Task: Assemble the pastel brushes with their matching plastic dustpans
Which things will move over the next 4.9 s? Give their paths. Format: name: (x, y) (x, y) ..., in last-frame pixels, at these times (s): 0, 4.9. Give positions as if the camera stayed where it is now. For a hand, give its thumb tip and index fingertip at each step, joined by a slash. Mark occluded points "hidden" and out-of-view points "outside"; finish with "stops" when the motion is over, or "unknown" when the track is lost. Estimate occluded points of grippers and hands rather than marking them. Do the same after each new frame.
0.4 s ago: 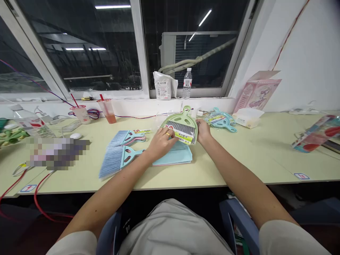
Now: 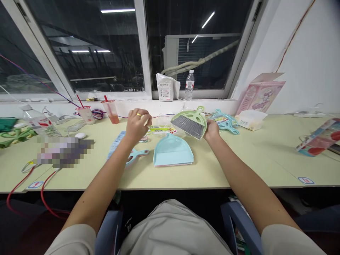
yellow and white label card: (161, 130) (149, 131)
left hand: (148, 120)/(151, 121) (149, 135)/(153, 123)

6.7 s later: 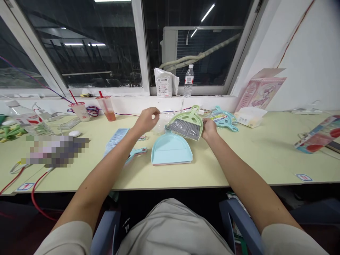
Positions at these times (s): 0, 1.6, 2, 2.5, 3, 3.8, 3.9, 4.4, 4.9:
green plastic dustpan: (186, 123) (181, 126) (158, 105) (150, 104) (153, 107) (173, 125) (172, 126) (169, 128) (178, 131)
green brush with grey bristles: (186, 123) (181, 127) (159, 105) (151, 104) (155, 107) (176, 124) (175, 123) (173, 124) (170, 124)
clear plastic wrapper: (184, 129) (186, 123) (191, 106) (168, 120) (169, 122) hidden hidden hidden hidden
left hand: (157, 116)/(160, 115) (174, 135)/(173, 138) (151, 117)/(153, 117) (144, 112)/(147, 111) (148, 114)/(149, 115) (175, 136)/(173, 131) (176, 134)/(174, 129) (177, 131)/(173, 127) (170, 125)/(168, 130)
right hand: (202, 119)/(204, 119) (199, 119)/(198, 116) (205, 116)/(204, 113) (179, 117)/(180, 114) (181, 116)/(183, 116) (187, 123)/(182, 115) (185, 125)/(182, 114) (180, 131)/(178, 115) (182, 127)/(182, 113)

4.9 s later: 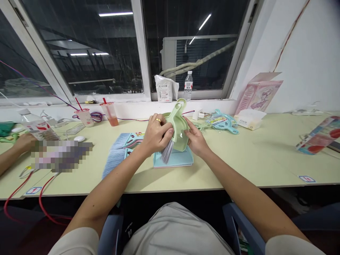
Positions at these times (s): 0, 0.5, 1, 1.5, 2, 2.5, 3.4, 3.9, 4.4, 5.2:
green plastic dustpan: (178, 135) (180, 129) (178, 131) (174, 138) (173, 147) (173, 152) stops
green brush with grey bristles: (171, 127) (120, 146) (120, 161) (118, 160) (125, 157) stops
green dustpan and brush set: (195, 127) (195, 127) (195, 127) (195, 127) (195, 127) (195, 127) (195, 127) (190, 129) (190, 120) (177, 132)
yellow and white label card: (190, 129) (190, 129) (190, 129) (190, 129) (190, 129) (190, 129) (190, 129) (189, 129) (194, 119) (179, 134)
left hand: (171, 129)/(169, 134) (134, 146)/(134, 152) (132, 159)/(130, 163) (135, 153)/(136, 155) (163, 140)/(162, 134) (161, 144)/(165, 137) (158, 139)/(161, 134) (159, 138)/(163, 138) (161, 137)/(165, 133) (163, 137)/(166, 137)
right hand: (183, 131)/(182, 117) (192, 128)/(191, 120) (190, 129)/(190, 122) (187, 131)/(186, 129) (182, 136)/(184, 138) (183, 144)/(179, 140) (205, 127)/(203, 127) (200, 130)/(198, 128) (206, 118)/(205, 115) (192, 123)/(188, 122)

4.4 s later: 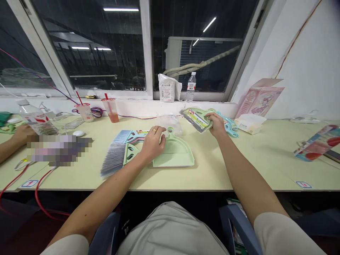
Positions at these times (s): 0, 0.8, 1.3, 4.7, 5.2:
green dustpan and brush set: (198, 119) (188, 130) (192, 129) (197, 123) (197, 123)
yellow and white label card: (197, 120) (184, 134) (187, 131) hidden hidden
left hand: (163, 136)/(167, 132) (165, 136)/(168, 136) (165, 139)/(167, 140) unknown
right hand: (208, 120)/(207, 117) (195, 123)/(191, 122) (197, 123)/(194, 121) (201, 122)/(200, 121) (200, 122)/(200, 121)

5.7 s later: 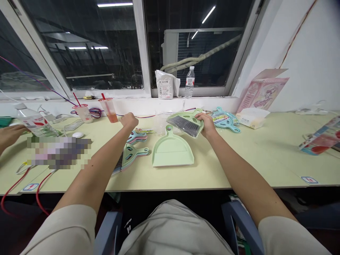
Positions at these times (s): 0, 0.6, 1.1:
left hand: (138, 121)/(136, 118) (176, 129)/(175, 132) (166, 124)/(164, 126)

